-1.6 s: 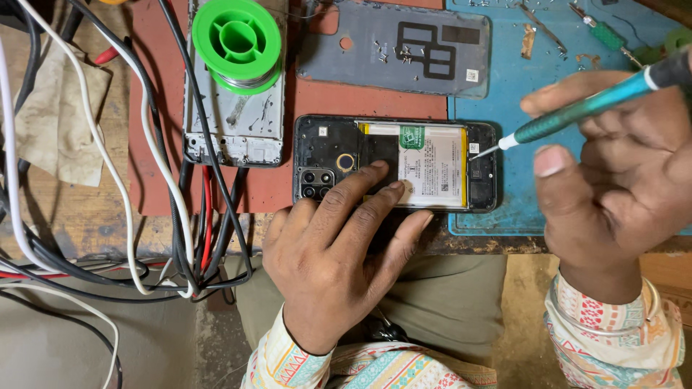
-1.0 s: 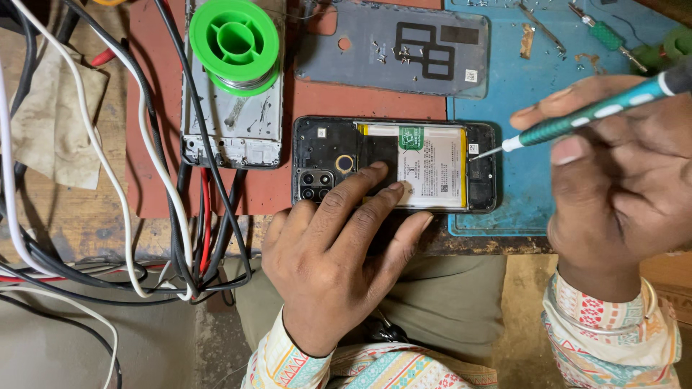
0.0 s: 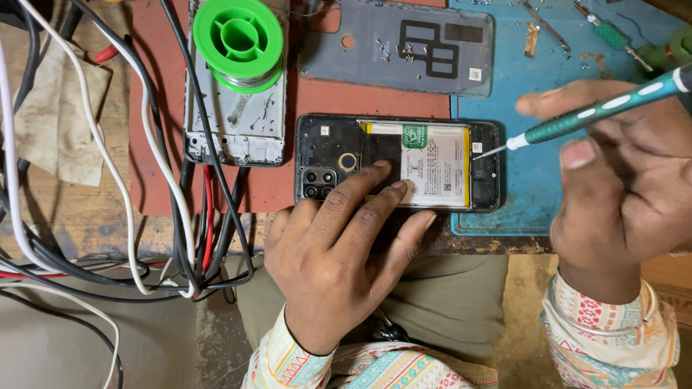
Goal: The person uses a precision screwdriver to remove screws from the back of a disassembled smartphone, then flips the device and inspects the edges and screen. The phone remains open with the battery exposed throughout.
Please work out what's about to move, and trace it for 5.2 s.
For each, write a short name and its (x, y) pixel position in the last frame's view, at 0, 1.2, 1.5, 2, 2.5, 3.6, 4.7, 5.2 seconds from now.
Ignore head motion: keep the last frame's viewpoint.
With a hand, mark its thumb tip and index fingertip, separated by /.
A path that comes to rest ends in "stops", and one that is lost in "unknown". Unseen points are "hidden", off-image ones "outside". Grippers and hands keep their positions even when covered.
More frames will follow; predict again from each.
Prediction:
teal and white precision screwdriver: (595, 112) (637, 45) outside outside (614, 134) (601, 148) (602, 133) (601, 154)
right hand: (542, 141)/(626, 106) (651, 90)/(620, 79) outside (601, 22)/(549, 29) (577, 145)/(572, 130) (552, 157)/(569, 141) (559, 153)/(570, 140) (550, 162)/(567, 165)

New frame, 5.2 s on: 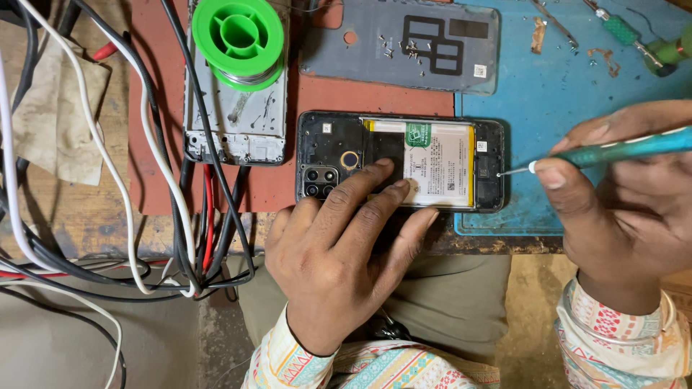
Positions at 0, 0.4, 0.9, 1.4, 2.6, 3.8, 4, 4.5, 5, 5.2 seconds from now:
teal and white precision screwdriver: (612, 152) (612, 144) (611, 157) (612, 156) (617, 154) (617, 152) (619, 147) (648, 46) outside (630, 16)
right hand: (558, 160)/(576, 163) (564, 153)/(583, 141) (566, 160)/(582, 155) (573, 166)/(587, 162) (594, 163)/(602, 147) (559, 152)/(576, 144) (563, 150)/(578, 145) (642, 66)/(609, 55) outside/(518, 3) (613, 83)/(567, 70)

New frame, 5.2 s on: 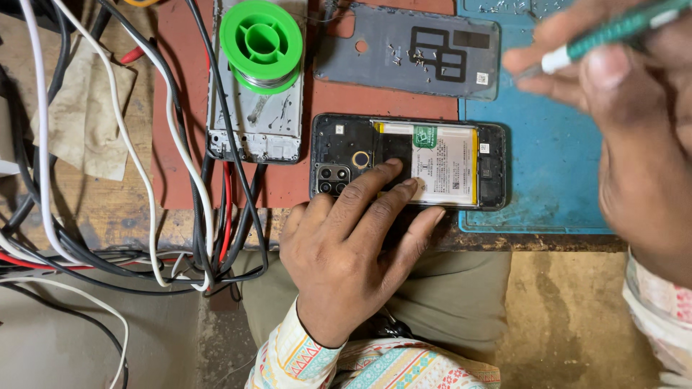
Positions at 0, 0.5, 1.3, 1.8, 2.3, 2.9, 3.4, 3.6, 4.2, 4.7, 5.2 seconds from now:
teal and white precision screwdriver: (614, 32) (599, 162) (591, 192) (589, 184) (586, 188) (578, 188) (580, 180) (575, 182) (620, 98) (484, 2) (608, 167)
right hand: (602, 88)/(562, 79) (558, 183)/(570, 155) (545, 208)/(676, 160) (563, 201)/(679, 159) (549, 196)/(627, 156) (544, 201)/(667, 148) (552, 197)/(675, 143) (535, 196)/(671, 139) (576, 126)/(572, 92) outside (569, 183)/(571, 157)

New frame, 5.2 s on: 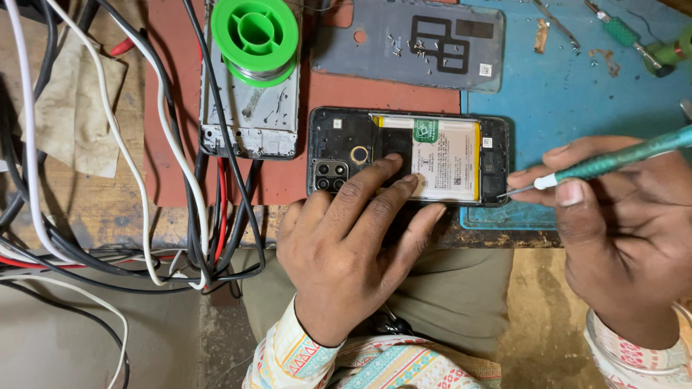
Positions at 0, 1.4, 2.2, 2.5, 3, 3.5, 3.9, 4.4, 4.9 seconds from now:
teal and white precision screwdriver: (616, 160) (607, 189) (610, 187) (608, 204) (603, 184) (595, 188) (595, 187) (611, 178) (596, 171)
left hand: (432, 210)/(408, 179) (427, 200)/(411, 179) (419, 184)/(405, 177) stops
right hand: (575, 177)/(577, 150) (548, 195)/(583, 183) (567, 196)/(586, 183) (566, 201)/(587, 193) (554, 191)/(595, 172) (562, 199)/(574, 181) (542, 192)/(568, 183) (548, 185)/(576, 175) (538, 177)/(565, 178)

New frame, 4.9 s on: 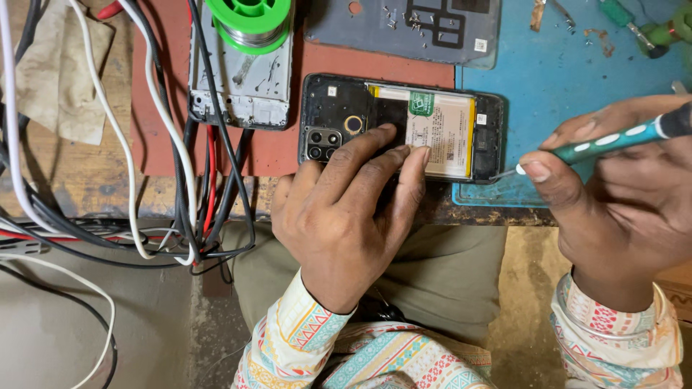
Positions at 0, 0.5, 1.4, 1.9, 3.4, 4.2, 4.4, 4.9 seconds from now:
teal and white precision screwdriver: (597, 145) (602, 149) (608, 153) (592, 160) (607, 168) (601, 162) (598, 156) (601, 154)
right hand: (538, 152)/(565, 153) (554, 152)/(581, 142) (548, 165)/(573, 155) (528, 176)/(648, 141) (555, 171)/(586, 142) (553, 172)/(571, 144) (550, 164)/(576, 141) (552, 165)/(585, 142)

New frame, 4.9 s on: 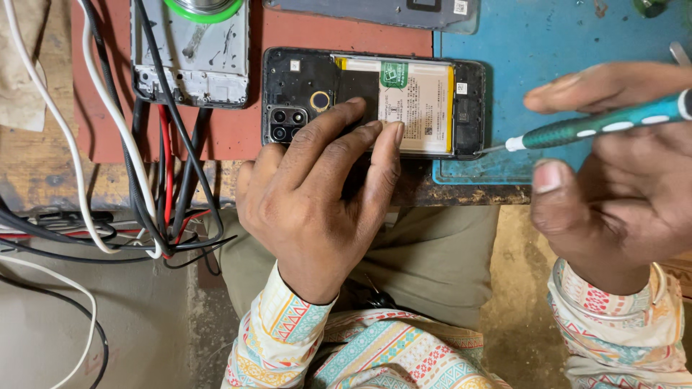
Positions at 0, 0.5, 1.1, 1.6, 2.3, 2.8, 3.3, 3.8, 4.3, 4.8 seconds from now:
teal and white precision screwdriver: (597, 125) (609, 123) (597, 126) (656, 86) (503, 142) outside outside (615, 40) stops
black smartphone with exposed battery: (374, 103) (375, 100) (377, 105) (378, 102) (377, 103) (380, 104) (374, 103) (380, 106) (404, 106) (430, 104)
left hand: (389, 132)/(374, 124) (390, 135)/(375, 125) (391, 139)/(376, 130) (390, 137)/(375, 128) (391, 140)/(378, 128) (393, 142)/(378, 130) (397, 155)/(366, 123) (374, 217)/(342, 218) (376, 211)/(345, 220) (371, 206)/(343, 214)
right hand: (543, 140)/(579, 112) (546, 144)/(644, 93) (551, 158)/outside (582, 125)/outside (484, 169)/(520, 42) (525, 7)/outside outside (471, 149)/(517, 40) (457, 161)/(490, 69) (490, 142)/(539, 85)

